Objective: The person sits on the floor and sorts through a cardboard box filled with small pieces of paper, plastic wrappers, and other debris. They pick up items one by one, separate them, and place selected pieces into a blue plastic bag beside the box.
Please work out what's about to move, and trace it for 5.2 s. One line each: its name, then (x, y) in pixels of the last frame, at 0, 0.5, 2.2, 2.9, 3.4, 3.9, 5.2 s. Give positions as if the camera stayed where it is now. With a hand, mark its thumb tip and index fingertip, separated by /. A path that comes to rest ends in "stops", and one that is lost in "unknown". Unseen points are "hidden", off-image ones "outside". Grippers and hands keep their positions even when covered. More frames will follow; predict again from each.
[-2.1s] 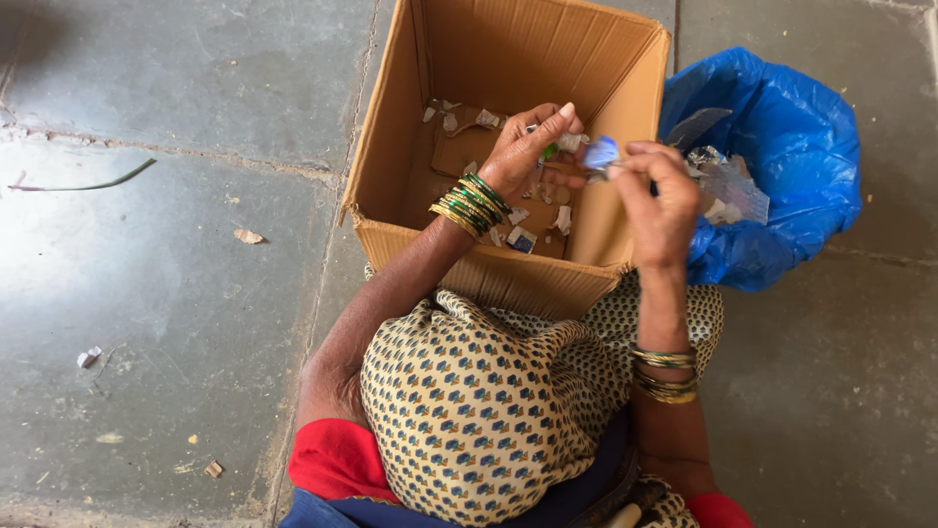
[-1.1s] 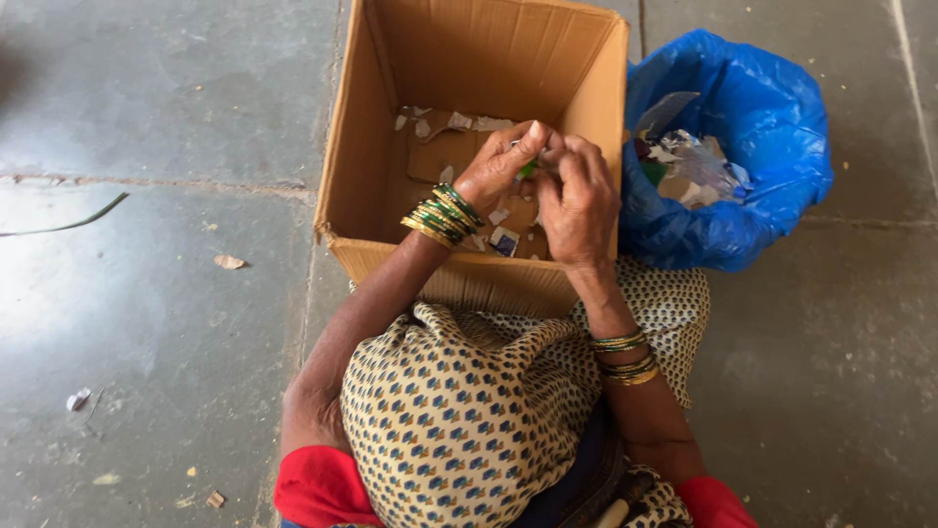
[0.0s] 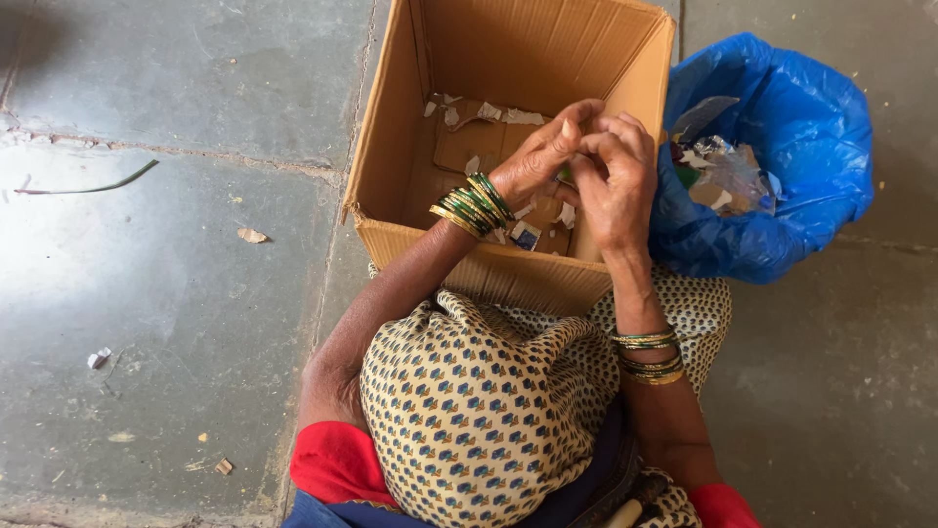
bin lined with blue plastic bag: (762, 155) (762, 155) (818, 13) (634, 47) (596, 98) (671, 37) (763, 164)
clear and green plastic wrapper: (566, 173) (728, 179) (728, 179) hidden hidden hidden hidden
left hand: (561, 122)/(595, 106) (575, 126)/(562, 105) (494, 74)/(526, 72) (419, 69)/(461, 55) (371, 109)/(428, 99) outside (519, 295)/(500, 248)
right hand: (573, 155)/(579, 147) (812, 171)/(853, 160) outside (613, 205)/(615, 203) (529, 307)/(532, 298) (814, 56)/(855, 71) (793, 174)/(855, 154)

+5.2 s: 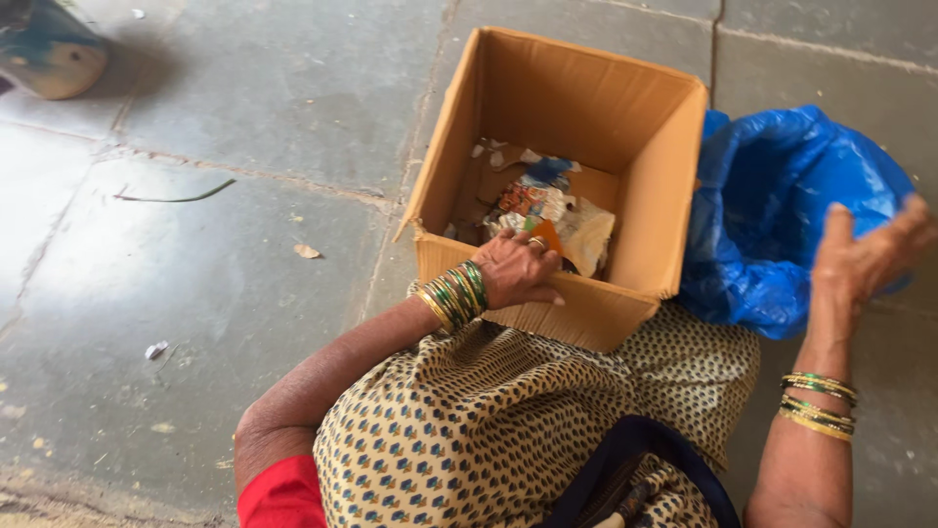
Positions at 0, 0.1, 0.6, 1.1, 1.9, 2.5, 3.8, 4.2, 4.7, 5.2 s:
open cardboard box: (557, 188) (561, 188) (555, 167) (549, 137) (537, 147) (564, 172) stops
bunch of mixed wrappers and scraps: (545, 213) (545, 213) (544, 210) (536, 208) (537, 239) (637, 92) (581, 133) (585, 135) (583, 132) (593, 132)
clear bubble wrap piece with blue scrap: hidden hidden hidden hidden hidden hidden (644, 102) (640, 125) (707, 116) (806, 157)
torn brown paper piece: hidden hidden hidden hidden hidden hidden (594, 111) (614, 116) (604, 105) (610, 109)
left hand: (558, 306)/(543, 262) (553, 311)/(550, 249) (486, 321)/(494, 257) (452, 311)/(453, 246) (461, 285)/(453, 203) (619, 123)/(583, 123) (572, 125)/(556, 85) (580, 135)/(563, 81) (567, 127)/(547, 79) (571, 132)/(558, 74)
right hand: (832, 219)/(895, 204) (745, 184)/(779, 162) (536, 206)/(546, 182) (514, 225)/(513, 179) (524, 240)/(510, 230) (641, 82)/(654, 61) (632, 160)/(639, 141) (630, 155)/(643, 129) (730, 132)/(722, 121) (833, 177)/(815, 158)

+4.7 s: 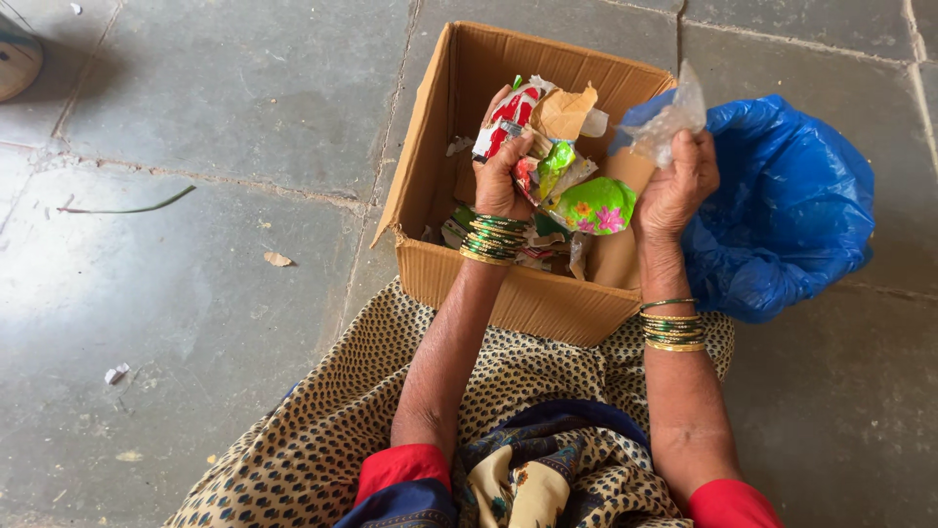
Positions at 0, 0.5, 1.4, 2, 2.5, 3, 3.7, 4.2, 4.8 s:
bunch of mixed wrappers and scraps: (545, 144) (551, 147) (528, 139) (539, 143) (554, 157) stops
clear bubble wrap piece with blue scrap: (667, 120) (762, 157) hidden hidden hidden hidden hidden hidden hidden
green floral wrapper: (595, 207) (592, 216) (587, 219) (749, 235) hidden hidden hidden (711, 264) hidden
white paper scrap: (594, 123) (605, 127) (585, 118) (600, 131) (663, 139) (715, 145) hidden hidden hidden
torn brown paper piece: (566, 113) (572, 118) (557, 109) (571, 121) (592, 150) (589, 152) (589, 150) (584, 144) (588, 143)
green and silver foil wrapper: (557, 166) (558, 171) (548, 167) (551, 177) (557, 199) (554, 202) (557, 199) (555, 193) (559, 191)
red and white paper piece: (516, 109) (524, 108) (507, 104) (522, 108) (552, 120) (547, 123) (549, 122) (542, 118) (543, 117)
left hand: (530, 136)/(508, 87) (535, 142)/(519, 82) (519, 136)/(493, 82) (528, 142)/(514, 80) (547, 160)/(549, 95) (543, 162)/(547, 98) (544, 161)/(548, 99) (538, 156)/(538, 95) (544, 157)/(537, 95)
right hand: (690, 136)/(681, 126) (787, 176)/(770, 158) (622, 218)/(627, 221) (790, 225)/(815, 205) (617, 157)/(631, 132) (736, 161)/(740, 145) (620, 313)/(623, 326) (699, 281)/(706, 279) (659, 234)/(679, 226)

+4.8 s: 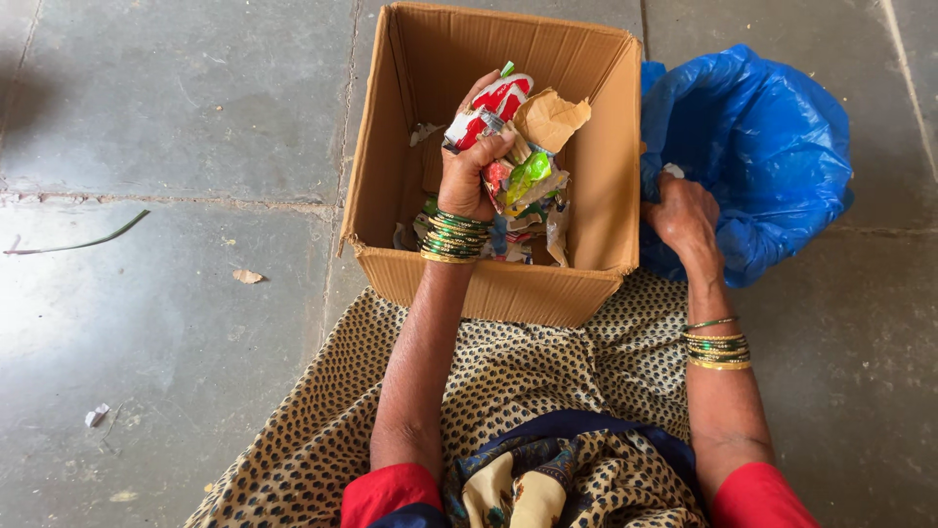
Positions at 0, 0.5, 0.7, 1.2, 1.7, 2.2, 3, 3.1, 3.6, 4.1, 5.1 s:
bunch of mixed wrappers and scraps: (516, 142) (529, 129) (547, 98) (548, 116) (551, 120) (555, 126) (551, 119) (552, 120) (553, 119) (552, 121) (543, 117)
torn brown paper piece: (554, 120) (569, 110) (590, 83) (609, 105) (694, 196) hidden hidden hidden hidden hidden hidden
blue-grey crumpled scrap: hidden hidden hidden hidden (580, 118) (587, 128) (638, 49) (683, 40) hidden hidden hidden
corrugated cardboard scrap: hidden hidden hidden hidden hidden hidden (569, 109) (566, 109) (567, 109) (604, 113) hidden
green and silver foil wrapper: (529, 176) (541, 166) (557, 142) (563, 156) (561, 161) (560, 170) (560, 159) (559, 159) (561, 161) (556, 178) (552, 169)
red and white paper piece: (503, 98) (519, 86) (544, 56) (558, 77) (557, 79) (568, 87) (561, 70) (561, 70) (563, 71) (568, 73) (545, 61)
left hand: (508, 142)/(494, 74) (524, 129)/(513, 65) (544, 100)/(536, 34) (561, 115)/(556, 52) (559, 121)/(556, 56) (564, 129)/(569, 61) (556, 125)/(558, 61) (556, 124)/(556, 59) (560, 125)/(557, 59) (563, 125)/(556, 61) (551, 106)/(540, 54)
right hand: (641, 204)/(661, 193) (637, 225)/(654, 210) (642, 226)/(661, 213) (636, 103)/(636, 105) (733, 129)/(747, 112) (608, 139)/(619, 132) (701, 24)/(702, 24) (744, 30)/(748, 30) (672, 100)/(675, 95) (634, 112)/(640, 110) (562, 193)/(570, 182)

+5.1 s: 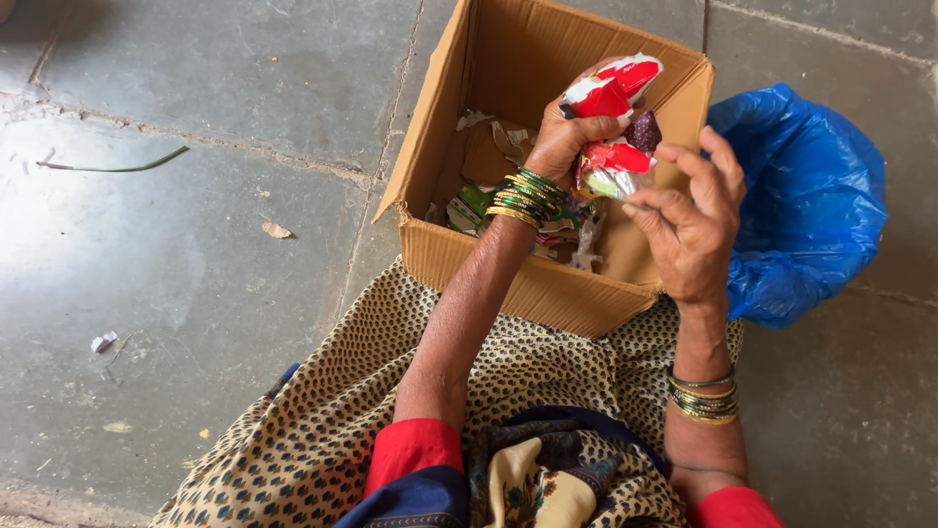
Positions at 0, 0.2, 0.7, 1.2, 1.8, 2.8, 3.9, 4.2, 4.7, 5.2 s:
bunch of mixed wrappers and scraps: (616, 129) (614, 126) (606, 115) (611, 122) (619, 126) (617, 138) (616, 136) (624, 146) (624, 163) (625, 171)
green and silver foil wrapper: (613, 182) (616, 181) (736, 166) (750, 72) stops
small red and white scrap: (621, 157) (633, 150) (614, 134) (618, 152) (627, 156) hidden hidden hidden hidden hidden
red and white paper piece: (630, 73) (624, 69) (605, 57) (623, 68) (635, 74) (638, 87) (637, 82) (648, 96) (741, 128) hidden
red and white paper piece: (595, 100) (592, 97) (578, 88) (591, 96) (598, 98) (598, 111) (598, 107) (608, 116) (621, 127) (623, 134)
maroon dotted cloth strip: (645, 131) (643, 122) (630, 105) (640, 120) (646, 128) (639, 145) (639, 142) (646, 153) (648, 168) (647, 180)
left hand: (627, 119)/(626, 66) (618, 120)/(614, 66) (606, 111)/(592, 55) (616, 121)/(612, 62) (625, 126)/(626, 60) (623, 140)/(629, 76) (620, 139)/(627, 75) (630, 148)/(640, 85) (633, 164)/(656, 105) (634, 170)/(656, 108)
right hand: (625, 207)/(637, 198) (630, 208)/(642, 201) (789, 207)/(802, 200) (642, 176)/(647, 149) (659, 178)/(668, 150) (774, 163)/(802, 137) (771, 161)/(787, 135) (700, 144)/(702, 130) (762, 137)/(772, 126) (666, 159)/(683, 146)

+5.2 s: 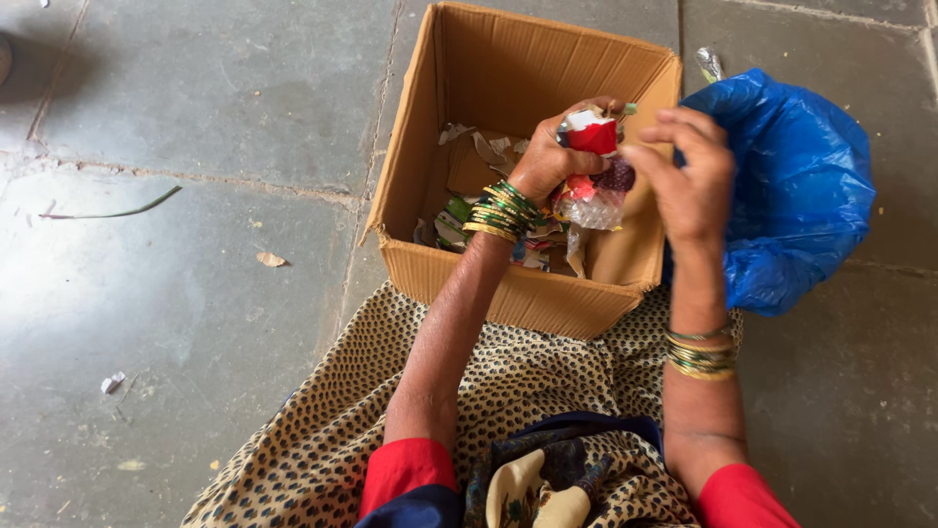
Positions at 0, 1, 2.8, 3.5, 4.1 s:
bunch of mixed wrappers and scraps: (595, 170) (599, 173) (599, 184) (596, 190) (588, 156)
red and white paper piece: (591, 133) (752, 199) hidden hidden hidden
small green scrap: (629, 109) (635, 115) hidden hidden (694, 174)
maroon dotted cloth strip: (617, 176) (621, 175) (621, 198) (620, 205) (608, 156)
left hand: (603, 168)/(618, 106) (605, 171)/(627, 112) (609, 188)/(633, 118) (606, 190)/(625, 108) (601, 127)/(605, 93)
right hand: (632, 154)/(647, 141) (785, 177)/(801, 156) unknown

